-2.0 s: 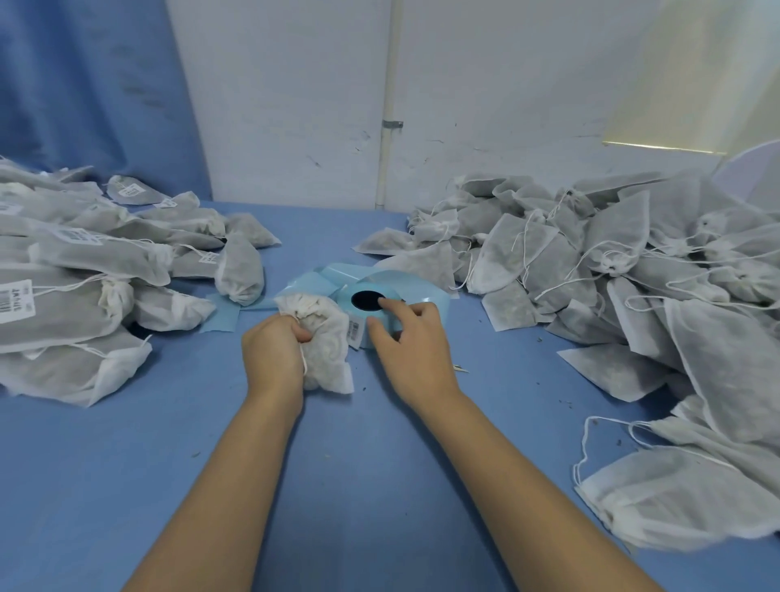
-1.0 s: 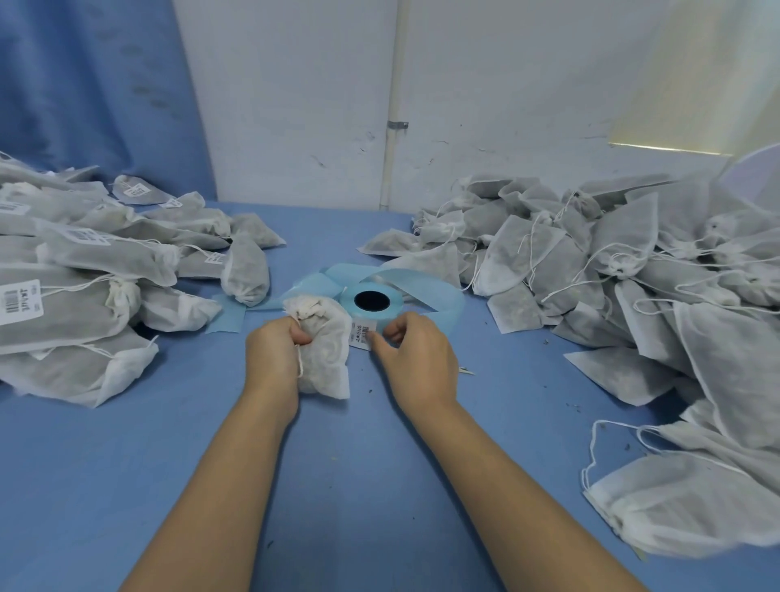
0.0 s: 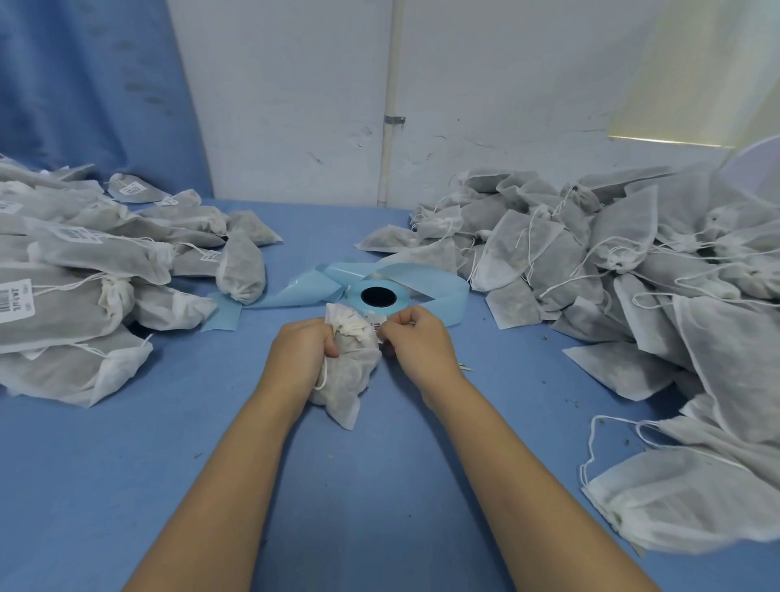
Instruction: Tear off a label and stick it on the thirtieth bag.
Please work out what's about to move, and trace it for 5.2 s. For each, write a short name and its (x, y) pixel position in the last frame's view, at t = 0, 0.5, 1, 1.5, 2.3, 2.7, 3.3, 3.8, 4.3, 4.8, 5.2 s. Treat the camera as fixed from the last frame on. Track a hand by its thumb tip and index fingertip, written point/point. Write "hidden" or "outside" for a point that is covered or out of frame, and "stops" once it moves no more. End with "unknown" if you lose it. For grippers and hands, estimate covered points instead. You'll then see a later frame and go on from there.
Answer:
white drawstring bag: (347, 364) (350, 367) (355, 369) (358, 370) (359, 356) (367, 351) (359, 353) (347, 314) (379, 319) (423, 284) (419, 287)
white barcode label: (379, 332) (382, 322) (387, 322) (390, 323) (398, 326) (416, 325) (429, 321) (396, 324) (390, 345) (417, 312) (414, 318)
left hand: (323, 356)/(316, 351) (326, 358)/(320, 350) (345, 354)/(340, 362) (343, 350)/(338, 359) (352, 319)/(375, 327) (354, 312)/(371, 323) (341, 332)/(363, 345) (352, 315)/(345, 281) (388, 308)/(382, 290) (420, 311)/(421, 305) (409, 310)/(415, 321)
right hand: (380, 327)/(385, 328) (379, 318)/(393, 326) (385, 320)/(391, 323) (392, 321)/(389, 324) (401, 317)/(400, 321) (423, 328)/(419, 334) (433, 319)/(430, 319) (400, 326)/(399, 319) (385, 330)/(400, 341) (418, 302)/(421, 300) (429, 300)/(417, 304)

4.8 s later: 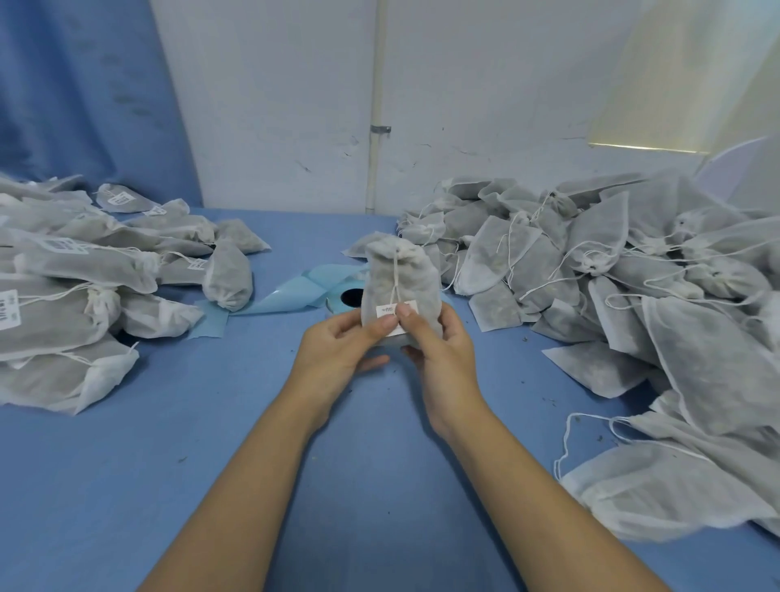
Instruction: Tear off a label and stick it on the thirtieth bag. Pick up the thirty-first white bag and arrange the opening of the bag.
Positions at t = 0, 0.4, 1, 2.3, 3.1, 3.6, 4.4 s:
white drawstring bag: (400, 288) (396, 292) (18, 181) hidden hidden hidden hidden
white drawstring bag: (495, 308) (495, 308) (495, 308) (459, 306) (503, 314) (526, 325) (482, 318)
left hand: (398, 315)/(401, 309) (387, 314)/(395, 324) (358, 293)/(362, 265) (456, 320)/(464, 331) (454, 338)/(464, 316) (487, 346)/(488, 332) (478, 356)/(493, 356)
right hand: (397, 306)/(401, 304) (408, 304)/(398, 308) (434, 317)/(435, 300) (457, 333)/(463, 343) (489, 341)/(483, 329) (531, 323)/(517, 320) (486, 351)/(479, 355)

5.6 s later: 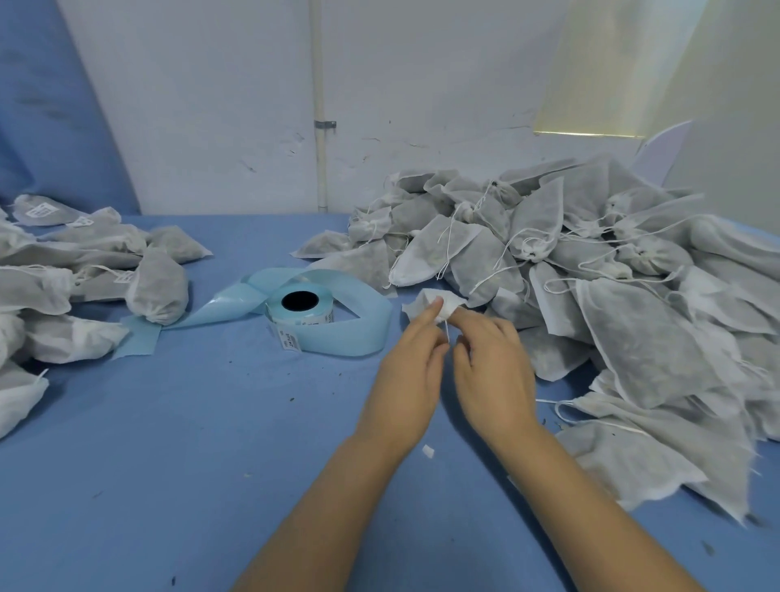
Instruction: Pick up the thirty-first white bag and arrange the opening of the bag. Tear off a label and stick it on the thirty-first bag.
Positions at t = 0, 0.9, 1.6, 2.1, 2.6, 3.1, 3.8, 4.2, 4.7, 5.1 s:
white drawstring bag: (435, 308) (437, 329) (435, 323) (437, 318) (432, 321) (429, 322) (428, 313) (368, 303) (311, 318) (245, 340)
left hand: (439, 344)/(447, 350) (420, 327)/(430, 341) (415, 331)/(425, 334) (423, 331)/(434, 340) (416, 339)/(425, 347) (418, 343)/(427, 349) (406, 314)/(413, 292) (312, 307)/(333, 267) (302, 302)/(271, 285) (232, 321)/(214, 305)
right hand: (464, 342)/(447, 323) (443, 328)/(442, 321) (422, 346)/(428, 350) (440, 326)/(437, 335) (433, 334)/(440, 343) (441, 332)/(450, 342) (468, 332)/(467, 329) (377, 326)/(379, 334) (324, 331)/(327, 340) (325, 351)/(319, 347)

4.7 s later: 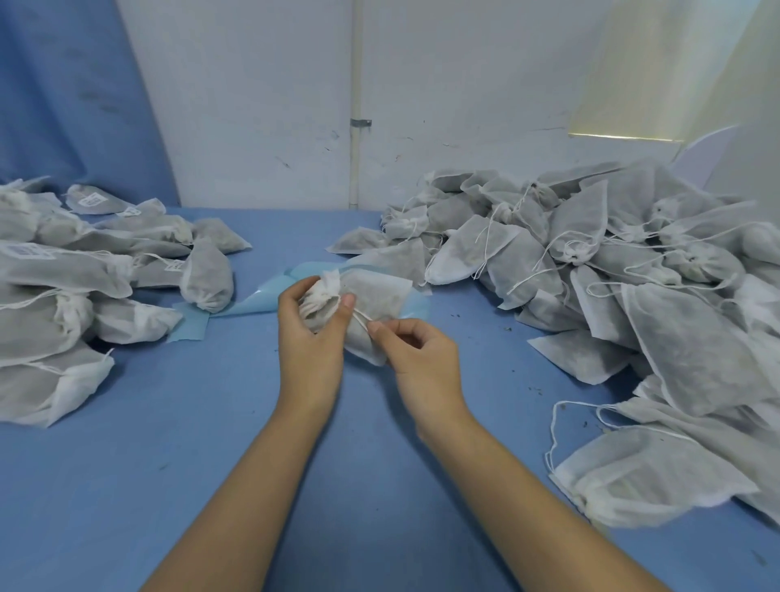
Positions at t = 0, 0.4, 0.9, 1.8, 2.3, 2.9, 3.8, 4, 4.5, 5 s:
white drawstring bag: (358, 311) (296, 329) (319, 367) (341, 337) (339, 326) (382, 315) (383, 316) (207, 195) (119, 247) (119, 247)
white barcode label: hidden hidden (337, 327) (364, 334) (348, 350) (379, 330) (385, 324) (229, 182) (123, 236) (123, 236)
left hand: (352, 295)/(321, 278) (282, 311)/(268, 294) (299, 354)/(291, 348) (346, 323)/(336, 275) (333, 311)/(330, 286) (374, 316)/(386, 328) (366, 325)/(373, 349) (322, 278)/(271, 263) (381, 315)/(397, 289) (397, 308)/(421, 291)
right hand: (371, 325)/(373, 333) (368, 344)/(363, 340) (345, 331)/(356, 322) (372, 330)/(381, 334) (347, 342)/(372, 345) (380, 326)/(385, 318) (404, 312)/(390, 324) (402, 319)/(398, 321) (451, 315)/(457, 285) (462, 279)/(455, 273)

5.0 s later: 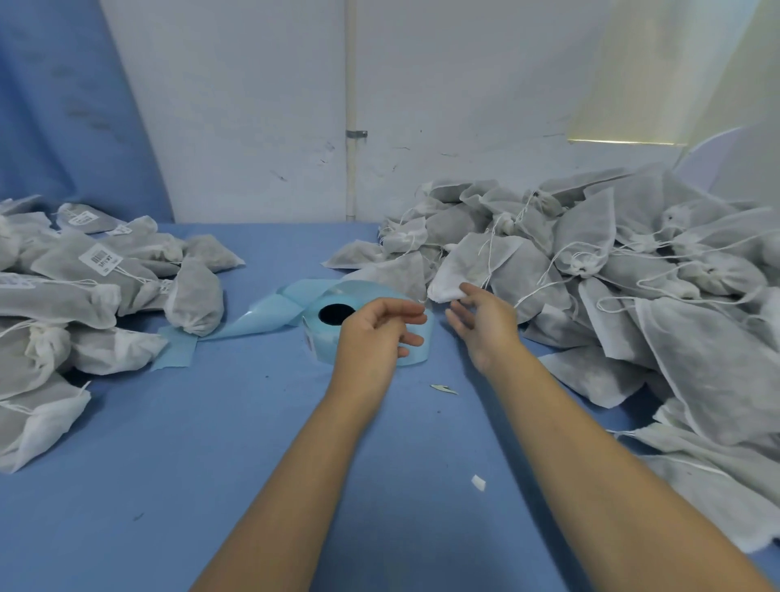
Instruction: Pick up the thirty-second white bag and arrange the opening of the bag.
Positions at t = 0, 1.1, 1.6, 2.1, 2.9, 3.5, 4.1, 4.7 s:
white drawstring bag: (470, 266) (479, 340) (474, 333) (486, 337) (494, 335) (488, 347) (496, 370) (489, 367)
left hand: (396, 329)/(421, 312) (443, 349)/(437, 368) (446, 364)/(465, 358) (453, 380)/(483, 337) (463, 361)/(464, 354) (467, 352)/(481, 346) (473, 363)/(480, 377) (452, 350)/(461, 357)
right hand: (464, 294)/(456, 288) (504, 353)/(490, 331) (483, 342)/(484, 354) (482, 357)/(472, 351) (482, 354)/(477, 363) (494, 376)/(479, 327) (488, 351)/(480, 338) (457, 365)/(453, 371)

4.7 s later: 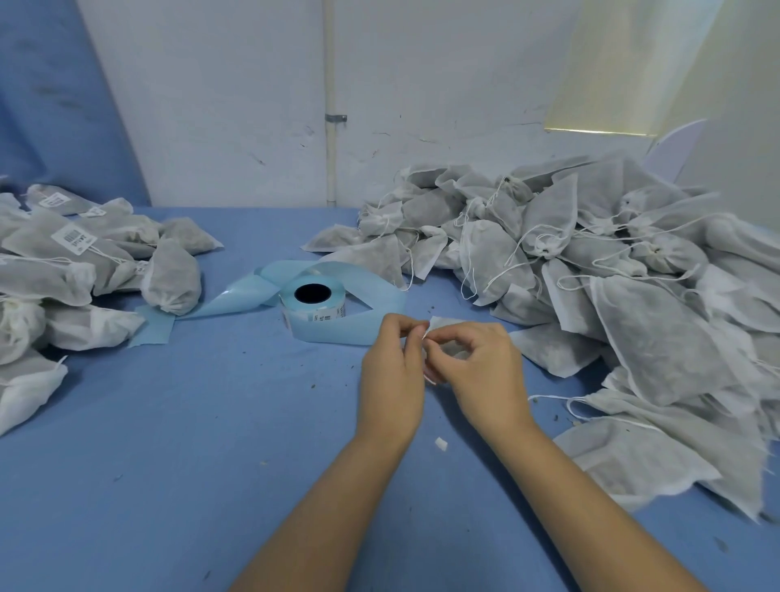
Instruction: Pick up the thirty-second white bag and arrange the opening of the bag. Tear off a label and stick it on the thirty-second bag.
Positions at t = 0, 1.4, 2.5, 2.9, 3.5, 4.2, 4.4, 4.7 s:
white drawstring bag: (448, 336) (435, 340) (397, 321) (374, 320) (296, 303) (253, 340) stops
left hand: (419, 324)/(428, 331) (419, 334)/(426, 340) (357, 297)/(355, 281) (336, 314)/(338, 288) (292, 287)/(298, 290) (230, 342)/(225, 329) (234, 344)/(223, 337) (237, 345)/(228, 336)
right hand: (425, 339)/(421, 345) (455, 320)/(458, 324) (438, 319)/(453, 317) (397, 332)/(402, 332) (342, 318)/(354, 321) (311, 317)/(322, 279) (303, 312)/(307, 287) (331, 314)/(309, 302)

